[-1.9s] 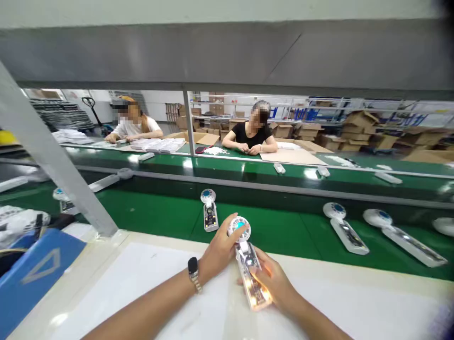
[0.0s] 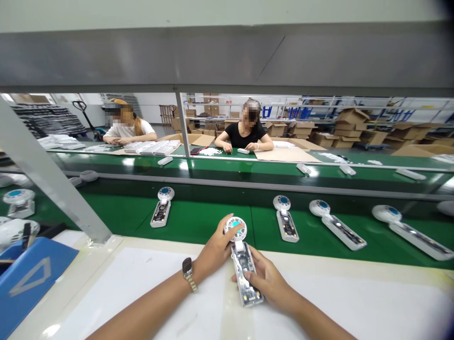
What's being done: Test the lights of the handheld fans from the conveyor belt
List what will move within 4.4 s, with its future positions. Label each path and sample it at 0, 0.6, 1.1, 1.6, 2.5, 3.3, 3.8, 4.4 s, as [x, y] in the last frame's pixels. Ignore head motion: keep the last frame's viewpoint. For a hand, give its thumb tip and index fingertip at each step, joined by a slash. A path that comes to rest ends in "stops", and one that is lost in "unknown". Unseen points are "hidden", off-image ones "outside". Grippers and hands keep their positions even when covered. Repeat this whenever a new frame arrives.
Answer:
white handheld fan: [243, 261] [282, 223] [275, 219] [112, 213] stops
white handheld fan: [285, 218] [285, 218] [285, 218] [285, 218] [218, 235] [220, 247] stops
white handheld fan: [337, 225] [337, 225] [337, 225] [305, 230] [319, 270] [258, 256] [266, 257] [265, 257]
left hand: [232, 242]/[243, 225] [234, 242]/[234, 216] [236, 245]/[240, 235] [237, 238]/[238, 233] [228, 239]/[221, 227] [228, 252]/[227, 237] stops
right hand: [246, 271]/[239, 246] [284, 230]/[284, 219] [280, 228]/[280, 226] [289, 228]/[292, 236] [265, 254]/[259, 239] [258, 250]/[256, 237] [259, 251]/[256, 236] [258, 255]/[254, 238]

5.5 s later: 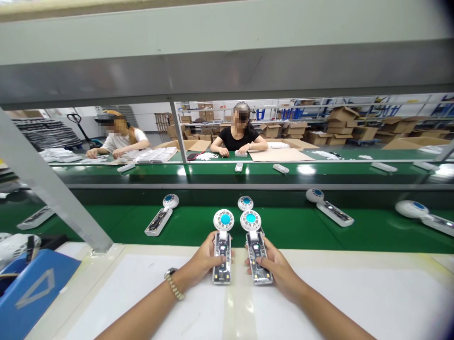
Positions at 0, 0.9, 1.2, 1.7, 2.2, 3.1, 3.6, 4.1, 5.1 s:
white handheld fan: [223, 246] [198, 243] [176, 222] [4, 217] stops
white handheld fan: [256, 247] [276, 239] [95, 215] stops
white handheld fan: [245, 205] [245, 205] [245, 205] [207, 219] [208, 219] [230, 245] stops
white handheld fan: [330, 207] [330, 207] [298, 204] [288, 210] [296, 226] [258, 244] stops
left hand: [229, 258]/[226, 236] [204, 220]/[205, 226] [178, 217]/[170, 211] [207, 221]/[203, 220] [215, 217]/[212, 215] [238, 251]/[234, 234] [238, 252]/[235, 235] [239, 253]/[234, 235] [241, 257]/[235, 236]
right hand: [256, 255]/[254, 234] [271, 227]/[268, 230] [300, 214]/[305, 205] [294, 215]/[296, 223] [280, 229]/[279, 224] [260, 246]/[259, 236] [261, 247]/[260, 236] [261, 247]/[260, 234] [260, 256]/[259, 235]

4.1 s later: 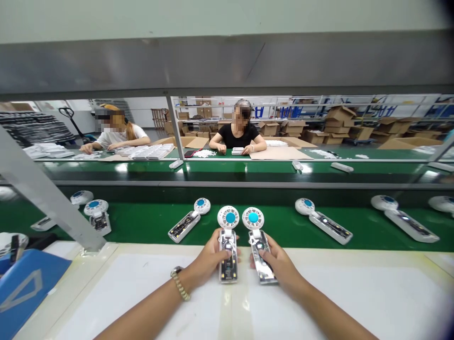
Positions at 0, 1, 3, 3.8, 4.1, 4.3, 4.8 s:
white handheld fan: [228, 245] [230, 245] [193, 219] [161, 224] stops
white handheld fan: [260, 246] [259, 246] [277, 215] [260, 220] stops
white handheld fan: [323, 220] [323, 220] [323, 220] [226, 218] [225, 225] [227, 240] [227, 242]
white handheld fan: [404, 217] [404, 217] [404, 217] [320, 233] [293, 253] [273, 254] [262, 243]
left hand: [236, 252]/[232, 234] [238, 257]/[232, 235] [193, 216]/[181, 213] [234, 214]/[227, 214] [230, 221]/[227, 217] [233, 242]/[230, 227] [232, 249]/[229, 230]
right hand: [259, 246]/[257, 233] [258, 256]/[257, 234] [281, 215]/[283, 207] [284, 225]/[286, 222] [264, 237]/[263, 229] [257, 247]/[254, 233] [257, 248]/[256, 234]

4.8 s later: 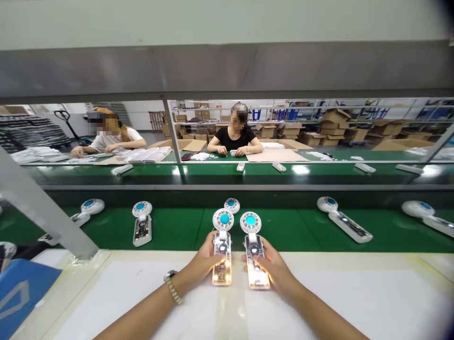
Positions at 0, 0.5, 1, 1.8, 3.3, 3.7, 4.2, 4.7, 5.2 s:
white handheld fan: [223, 247] [223, 249] [225, 248] [224, 249] [183, 221] [174, 223] stops
white handheld fan: [255, 250] [255, 251] [257, 252] [255, 251] [295, 219] stops
white handheld fan: [344, 219] [344, 219] [344, 219] [344, 219] [344, 219] [344, 219] [248, 221] [227, 237] [227, 238]
white handheld fan: [429, 217] [429, 217] [429, 217] [429, 217] [429, 217] [346, 223] [343, 222] [271, 242] [245, 234]
left hand: [228, 255]/[225, 235] [229, 256]/[227, 236] [229, 257]/[226, 236] [230, 262]/[228, 237] [191, 220]/[182, 212] [218, 234]/[217, 230] [246, 220]/[239, 216] [237, 232]/[231, 227] [239, 249]/[236, 230]
right hand: [253, 253]/[252, 238] [254, 253]/[252, 238] [254, 255]/[252, 237] [254, 261]/[252, 238] [303, 219]/[307, 211] [360, 225]/[367, 225] [322, 225]/[317, 230] [262, 241]/[263, 234] [253, 240]/[254, 223]

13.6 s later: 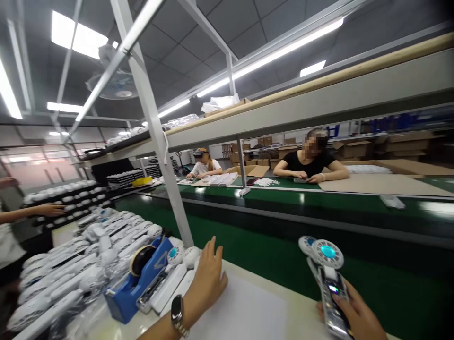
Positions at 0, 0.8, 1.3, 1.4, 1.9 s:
white handheld fan: [310, 253] [293, 269] [266, 250] [274, 254] [281, 264]
white handheld fan: [333, 286] [350, 285] [341, 279] [330, 275] [312, 273]
left hand: [221, 274]/[223, 249] [295, 266]/[292, 259] [271, 249]/[269, 245] [277, 256]/[275, 249] [287, 271]/[282, 257]
right hand: [330, 289]/[336, 280] [347, 282]/[349, 270] [339, 278]/[337, 269] [326, 273]/[324, 264] [309, 270]/[311, 261]

